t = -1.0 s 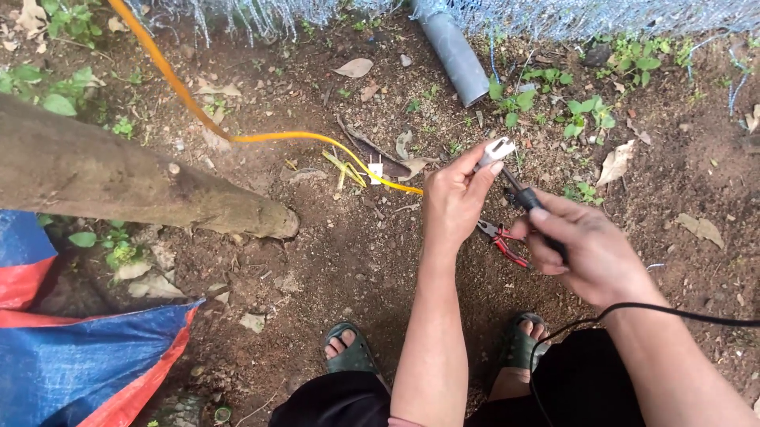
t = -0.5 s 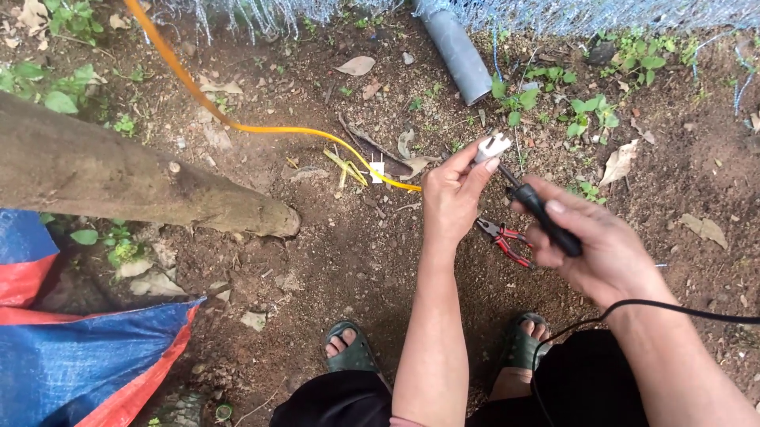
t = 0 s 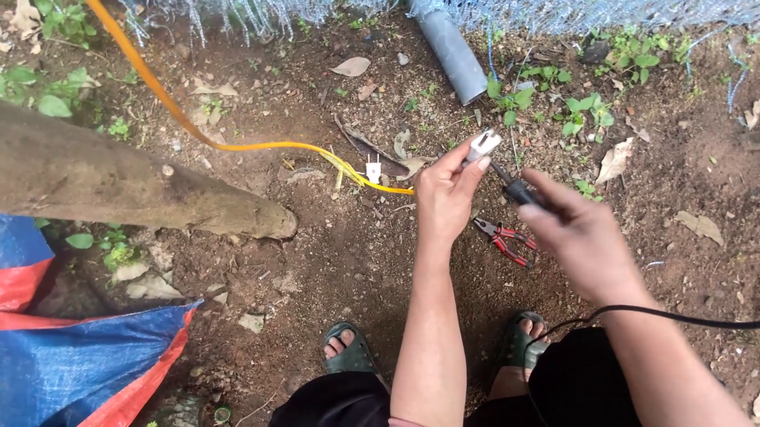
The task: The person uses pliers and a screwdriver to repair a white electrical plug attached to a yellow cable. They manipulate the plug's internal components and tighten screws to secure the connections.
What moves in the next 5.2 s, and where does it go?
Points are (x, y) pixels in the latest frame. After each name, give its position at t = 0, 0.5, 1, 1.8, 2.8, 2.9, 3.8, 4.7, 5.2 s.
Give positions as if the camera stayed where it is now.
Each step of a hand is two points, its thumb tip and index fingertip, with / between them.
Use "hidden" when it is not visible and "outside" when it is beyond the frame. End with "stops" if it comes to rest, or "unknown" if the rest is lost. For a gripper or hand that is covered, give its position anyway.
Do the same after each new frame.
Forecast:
white electrical plug: (482, 146) (485, 146) (489, 149) (471, 144) (486, 147) (485, 148) (496, 142) (503, 144) (500, 151)
black-handled screwdriver: (521, 195) (526, 197) (522, 193) (517, 196) (515, 191) (518, 197) (532, 198) (546, 195) (536, 192)
yellow cable: (261, 146) (266, 138) (261, 125) (268, 137) (271, 116) (271, 119) (269, 144) (272, 128) (268, 123)
left hand: (483, 165)/(476, 138) (487, 162)/(482, 138) (494, 162)/(484, 138) (477, 154)/(472, 135) (489, 162)/(480, 137) (486, 164)/(479, 138) (497, 160)/(490, 135) (494, 161)/(494, 136) (508, 167)/(498, 140)
right hand: (520, 217)/(522, 170) (520, 214)/(528, 169) (526, 207)/(530, 173) (535, 208)/(513, 178) (523, 211)/(522, 172) (516, 224)/(517, 177) (523, 222)/(523, 177) (543, 219)/(548, 172) (534, 206)/(541, 177)

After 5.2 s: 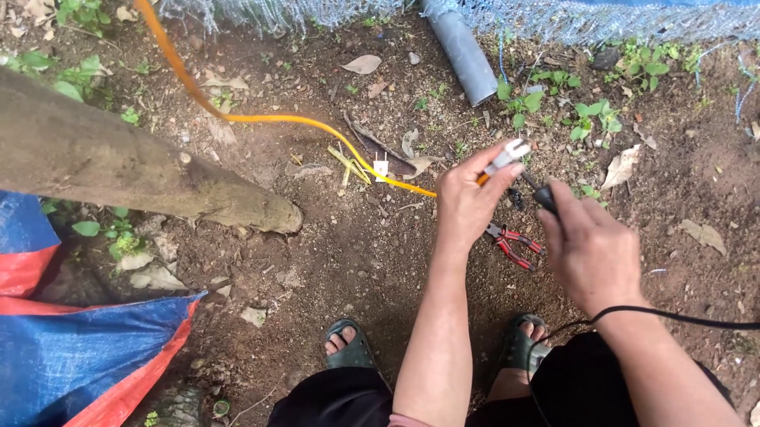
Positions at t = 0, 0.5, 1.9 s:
white electrical plug: (511, 154) (496, 148) (483, 152)
black-handled screwdriver: (545, 197) (540, 201) (516, 210)
yellow cable: (280, 119) (281, 119) (286, 138)
left hand: (518, 170)/(508, 143) (500, 161)/(496, 142) (478, 150)/(484, 153)
right hand: (543, 211)/(550, 181) (545, 217)/(523, 193) (524, 219)/(507, 207)

